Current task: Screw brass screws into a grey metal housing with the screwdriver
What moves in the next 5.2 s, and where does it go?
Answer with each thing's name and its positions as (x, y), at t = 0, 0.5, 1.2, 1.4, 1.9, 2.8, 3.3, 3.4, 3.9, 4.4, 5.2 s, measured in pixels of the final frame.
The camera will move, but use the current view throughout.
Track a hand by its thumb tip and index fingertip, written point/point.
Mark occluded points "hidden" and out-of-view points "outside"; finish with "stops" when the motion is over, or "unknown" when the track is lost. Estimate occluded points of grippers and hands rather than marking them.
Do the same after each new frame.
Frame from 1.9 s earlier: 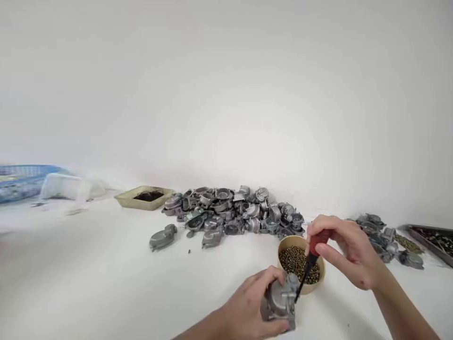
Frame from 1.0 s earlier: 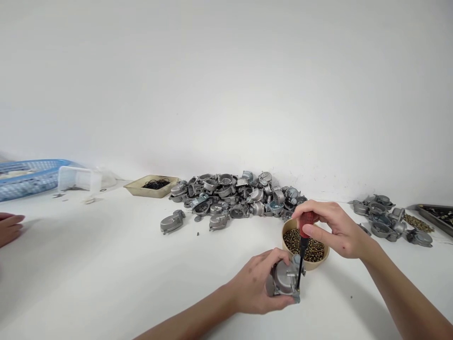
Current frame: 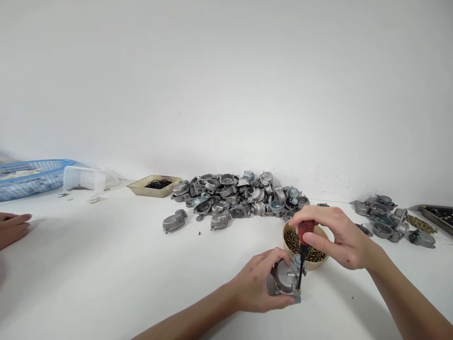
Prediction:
red-handled screwdriver: (304, 249) (306, 259) (307, 259) (310, 258) (312, 255) (309, 260) (310, 256) (309, 253) (308, 258) (309, 257) (310, 256)
left hand: (297, 305)/(287, 267) (298, 305)/(288, 264) (298, 305)/(294, 258) stops
right hand: (306, 233)/(291, 230) (316, 249)/(293, 253) (312, 253)/(288, 238) (305, 270)/(290, 241) (305, 263)/(290, 240) (315, 255)/(290, 241) (311, 258)/(298, 233) (308, 260)/(293, 235) (312, 252)/(287, 237) (311, 256)/(294, 243) (314, 251)/(291, 233)

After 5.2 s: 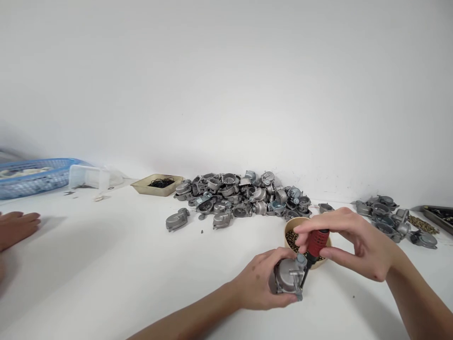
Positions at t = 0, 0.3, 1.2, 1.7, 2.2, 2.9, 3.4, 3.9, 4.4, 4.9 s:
red-handled screwdriver: (313, 254) (312, 258) (305, 247) (302, 236) (315, 221) (295, 242) (292, 242) (292, 247) stops
grey metal housing assembly: (289, 277) (288, 277) (286, 270) (283, 263) (282, 264) (287, 269) stops
left hand: (299, 304)/(295, 259) (299, 303)/(296, 260) (297, 294)/(291, 255) (290, 279)/(286, 250) (292, 286)/(289, 247) (287, 291)/(293, 253) stops
right hand: (317, 249)/(294, 232) (319, 252)/(296, 243) (306, 247)/(296, 226) (299, 235)/(296, 218) (313, 215)/(313, 197) (291, 240)/(288, 216) (296, 236)/(282, 209) (296, 242)/(278, 218) (292, 250)/(281, 225) (293, 253)/(281, 226)

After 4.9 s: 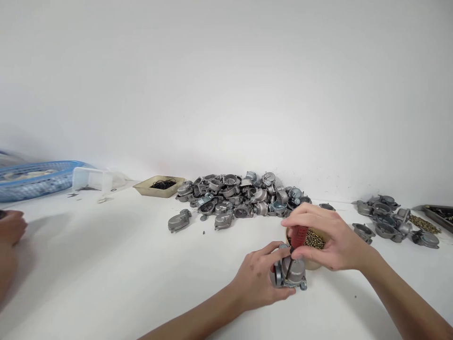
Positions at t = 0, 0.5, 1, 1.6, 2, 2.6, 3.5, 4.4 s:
red-handled screwdriver: (296, 246) (294, 248) (295, 249) (296, 252) (295, 248) (345, 262) (319, 288) (323, 297)
grey metal housing assembly: (290, 269) (290, 270) (290, 270) (290, 270) (289, 270) (288, 282) (290, 282) (295, 288)
left hand: (289, 292)/(293, 256) (291, 293)/(293, 255) (294, 292)/(295, 253) (298, 296)/(293, 251) (300, 301)/(292, 253) (294, 295)/(301, 255) (286, 287)/(298, 245) (290, 296)/(301, 250)
right hand: (294, 253)/(282, 227) (301, 245)/(282, 232) (298, 249)/(283, 238) (301, 248)/(284, 236) (296, 247)/(287, 230) (326, 253)/(315, 229) (318, 294)/(309, 308) (312, 275)/(301, 260)

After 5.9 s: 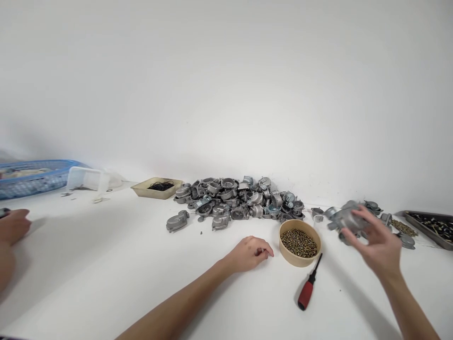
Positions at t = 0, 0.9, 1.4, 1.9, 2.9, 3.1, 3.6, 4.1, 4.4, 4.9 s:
grey metal housing assembly: (350, 219) (396, 240) (397, 242) (391, 242) (391, 242) (391, 242) (391, 242) (391, 242) (391, 242) hidden
left hand: (265, 253)/(272, 259) (266, 255)/(274, 261) (266, 255)/(274, 261) (265, 256)/(274, 262) (258, 225)/(281, 226) (258, 226)/(281, 227) (272, 242)/(285, 235) (258, 228)/(281, 225) (262, 233)/(288, 233) (263, 234)/(290, 235)
right hand: (345, 229)/(350, 214) (385, 239)/(390, 230) (386, 243)/(391, 233) unknown

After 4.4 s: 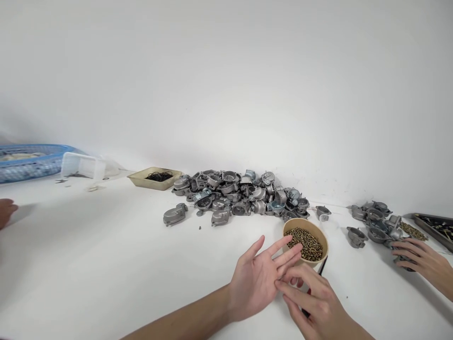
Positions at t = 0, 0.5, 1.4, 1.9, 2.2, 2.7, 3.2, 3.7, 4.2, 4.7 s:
left hand: (266, 235)/(295, 236) (267, 236)/(296, 238) (279, 252)/(304, 257) (278, 253)/(301, 254) (279, 255)/(301, 257) (279, 254)/(301, 256) (279, 255)/(301, 258) (282, 254)/(304, 260) (276, 246)/(298, 251) (275, 244)/(298, 251)
right hand: (293, 291)/(274, 282) (293, 292)/(273, 281) (288, 294)/(281, 302) (289, 293)/(280, 298) (289, 292)/(280, 296) (288, 291)/(280, 294) (286, 290)/(278, 296) (287, 289)/(279, 296) (285, 292)/(275, 295) (284, 293)/(272, 296)

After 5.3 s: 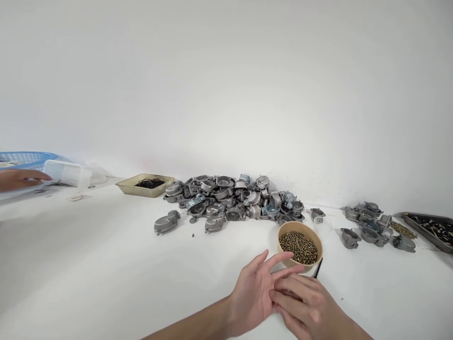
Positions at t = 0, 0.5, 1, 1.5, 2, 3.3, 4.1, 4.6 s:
left hand: (269, 248)/(293, 255) (270, 249)/(294, 257) (272, 253)/(291, 256) (274, 256)/(292, 259) (277, 255)/(297, 259) (274, 253)/(293, 259) (275, 256)/(294, 264) (276, 256)/(295, 264)
right hand: (283, 300)/(267, 300) (285, 302)/(271, 305) (281, 291)/(271, 295) (281, 292)/(272, 295) (283, 292)/(274, 298) (286, 290)/(279, 297) (281, 296)/(273, 301) (281, 296)/(275, 301)

